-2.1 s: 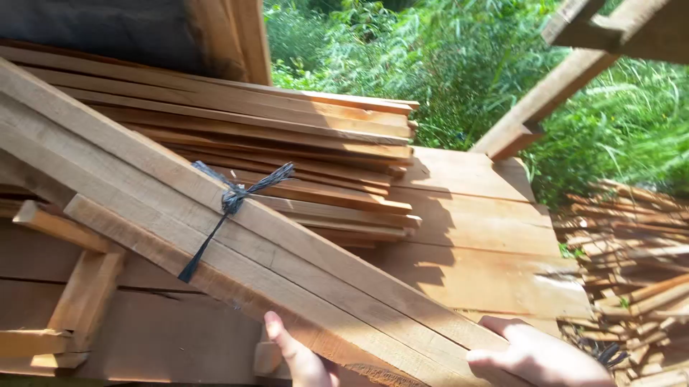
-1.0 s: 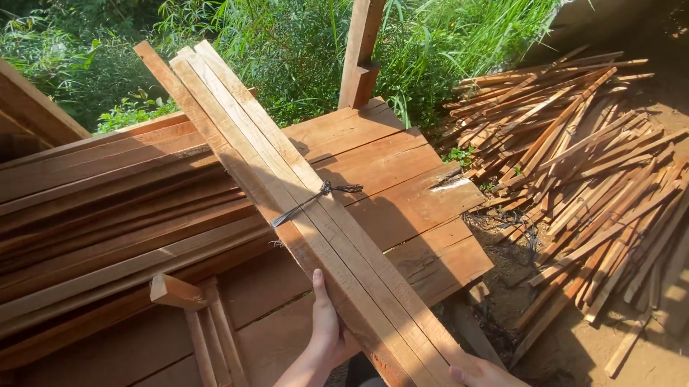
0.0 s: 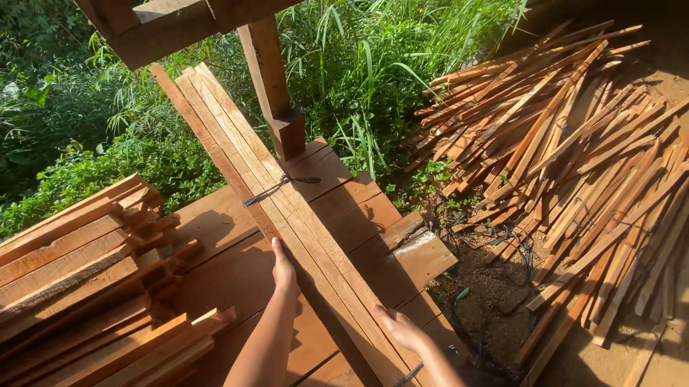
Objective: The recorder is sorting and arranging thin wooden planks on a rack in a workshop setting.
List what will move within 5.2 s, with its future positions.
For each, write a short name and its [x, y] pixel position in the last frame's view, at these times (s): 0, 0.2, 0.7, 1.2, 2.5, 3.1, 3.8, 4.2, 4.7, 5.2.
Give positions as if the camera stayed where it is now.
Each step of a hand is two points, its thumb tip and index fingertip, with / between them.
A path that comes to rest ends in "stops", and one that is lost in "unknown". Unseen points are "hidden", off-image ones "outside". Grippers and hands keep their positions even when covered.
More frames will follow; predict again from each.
tied bundle of wooden planks: [320, 260] [322, 255] [321, 260] [325, 267] [329, 264] [355, 254] stops
left hand: [275, 241]/[289, 253] [279, 237]/[292, 254] [298, 241]/[289, 249] [321, 284]/[310, 271] [329, 322]/[319, 306] outside outside outside outside outside
right hand: [376, 307]/[379, 308] [376, 303]/[380, 309] [371, 306]/[381, 301] [373, 321]/[396, 312] [378, 317]/[395, 307] [265, 343]/[278, 309] outside outside outside outside

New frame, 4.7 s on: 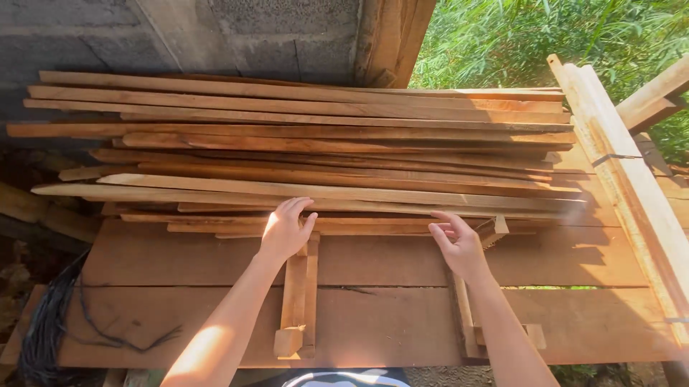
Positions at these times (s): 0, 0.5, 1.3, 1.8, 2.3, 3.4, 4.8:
long orange wooden plank: [357, 180] [357, 180] [353, 190] [355, 192] [360, 243] [358, 263] [356, 316]
left hand: [314, 215]/[313, 201] [324, 208]/[322, 196] [333, 198]/[327, 188] [343, 203]/[336, 189] [340, 261]/[339, 241] [342, 278]/[342, 265] [349, 320]/[330, 311]
right hand: [431, 229]/[431, 214] [414, 218]/[412, 205] [399, 202]/[404, 189] [410, 199]/[427, 201] [404, 252]/[412, 232] [392, 274]/[394, 259] [391, 319]/[404, 314]

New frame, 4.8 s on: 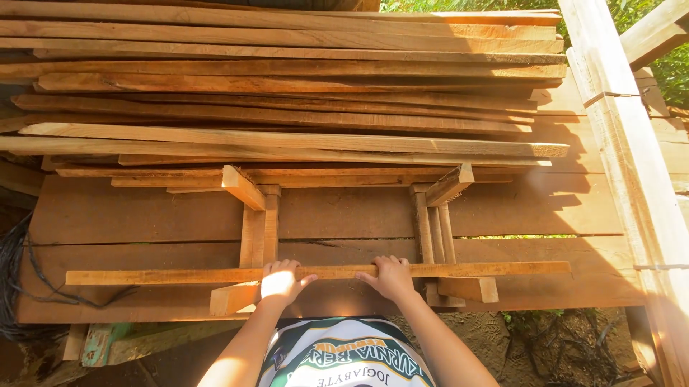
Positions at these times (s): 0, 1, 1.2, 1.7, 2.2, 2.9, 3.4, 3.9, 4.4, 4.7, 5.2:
short light wooden plank: hidden hidden hidden hidden hidden [322, 147] [322, 147] [323, 156] [320, 158] [322, 157] [330, 214]
pale pointed wooden plank: [295, 141] [295, 141] [295, 141] [295, 141] [295, 141] [293, 145] [294, 171] [303, 189] stops
long pale wooden plank: [264, 152] [264, 152] [264, 152] [264, 152] [264, 152] [268, 155] [266, 160] [270, 176] stops
left hand: [315, 276]/[298, 267] [310, 287]/[301, 273] [311, 290]/[301, 276] [312, 294]/[301, 278] [330, 239]/[324, 232] [297, 162]/[293, 146] [310, 186]/[295, 171] [304, 167]/[296, 149] [301, 169]/[296, 153] [307, 170]/[296, 156] [313, 222]/[308, 211]
right hand: [358, 274]/[373, 268] [357, 281]/[372, 268] [357, 284]/[371, 271] [356, 288]/[371, 275] [352, 238]/[361, 228] [362, 164]/[360, 142] [358, 186]/[367, 167] [373, 169]/[377, 144] [379, 172]/[383, 151] [380, 162]/[388, 144] [390, 222]/[401, 207]

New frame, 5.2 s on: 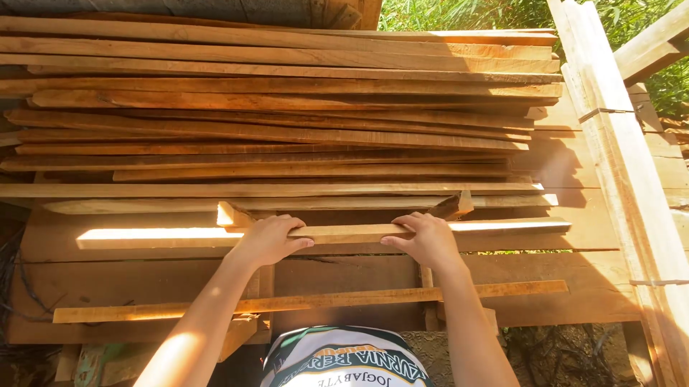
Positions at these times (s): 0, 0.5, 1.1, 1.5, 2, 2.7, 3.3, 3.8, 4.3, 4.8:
short light wooden plank: [325, 233] [325, 244] [332, 271] [333, 288] [337, 284] [337, 291] [336, 298] [335, 289] [334, 281] [332, 288]
left hand: [308, 242]/[303, 229] [309, 253]/[312, 239] [324, 277]/[311, 263] [324, 306]/[307, 281] [325, 302]/[310, 279] [325, 310]/[319, 282] [322, 307]/[323, 290] [322, 300]/[320, 284] [324, 303]/[315, 273] [321, 277]/[312, 279]
right hand: [386, 241]/[397, 226] [370, 250]/[373, 235] [367, 274]/[374, 264] [365, 287]/[375, 278] [346, 286]/[359, 278] [345, 296]/[370, 288] [359, 303]/[366, 287] [358, 292]/[368, 284] [354, 274]/[365, 276] [355, 264]/[361, 261]

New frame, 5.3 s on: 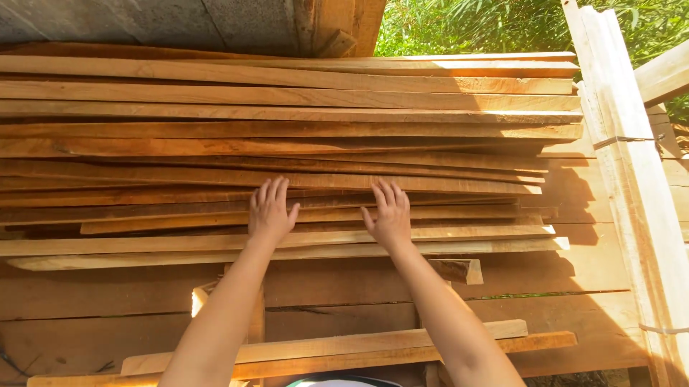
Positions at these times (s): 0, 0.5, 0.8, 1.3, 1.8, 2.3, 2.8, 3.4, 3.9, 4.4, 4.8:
long brown wooden plank: [269, 178] [269, 196] [275, 220] [309, 290] [286, 333] [302, 300] [330, 297] [329, 333] [332, 334] [328, 325] [328, 328]
left hand: [296, 204]/[286, 181] [304, 206]/[293, 190] [326, 221]/[315, 203] [302, 298]/[284, 260] [310, 335]/[296, 312] [308, 305]/[304, 287] [315, 307]/[307, 284] [322, 367]/[308, 327] [311, 367]/[310, 333] [327, 362]/[316, 330] [322, 358]/[320, 344]
right hand: [363, 209]/[371, 185] [356, 211]/[363, 184] [351, 232]/[364, 200] [409, 290]/[422, 259] [384, 324]/[389, 296] [368, 302]/[367, 283] [351, 298]/[356, 286] [350, 334]/[355, 319] [346, 336]/[356, 317] [345, 329]/[353, 312] [350, 337]/[354, 315]

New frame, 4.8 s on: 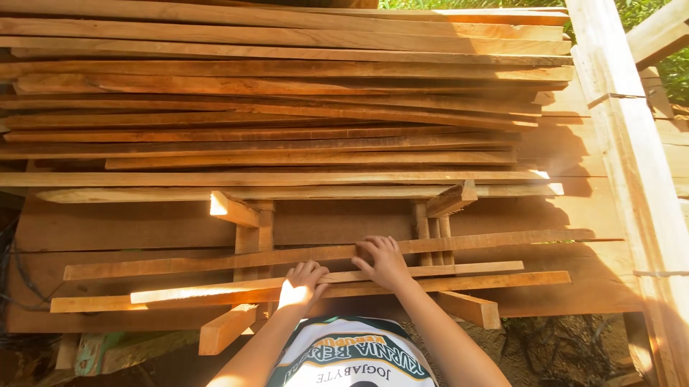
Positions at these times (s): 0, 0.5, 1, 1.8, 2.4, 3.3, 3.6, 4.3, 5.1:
short light wooden plank: [329, 278] [339, 224] [335, 225] [331, 234] stops
long brown wooden plank: [329, 253] [329, 253] [337, 246] [316, 278] [323, 278] [315, 278] [309, 278] [316, 277] [315, 269]
left hand: [327, 288]/[325, 275] [322, 236]/[319, 227] [329, 258]/[326, 240] [327, 284]/[320, 270] [330, 304]/[318, 271] [326, 305]/[318, 266] [326, 301]/[318, 265] [337, 294]/[328, 267] [329, 291]/[320, 268]
right hand: [353, 261]/[358, 245] [363, 231]/[358, 217] [356, 237]/[358, 218] [365, 278]/[371, 267] [350, 287]/[376, 271] [336, 280]/[362, 269] [333, 298]/[346, 269] [343, 278]/[366, 272] [348, 274]/[361, 261]

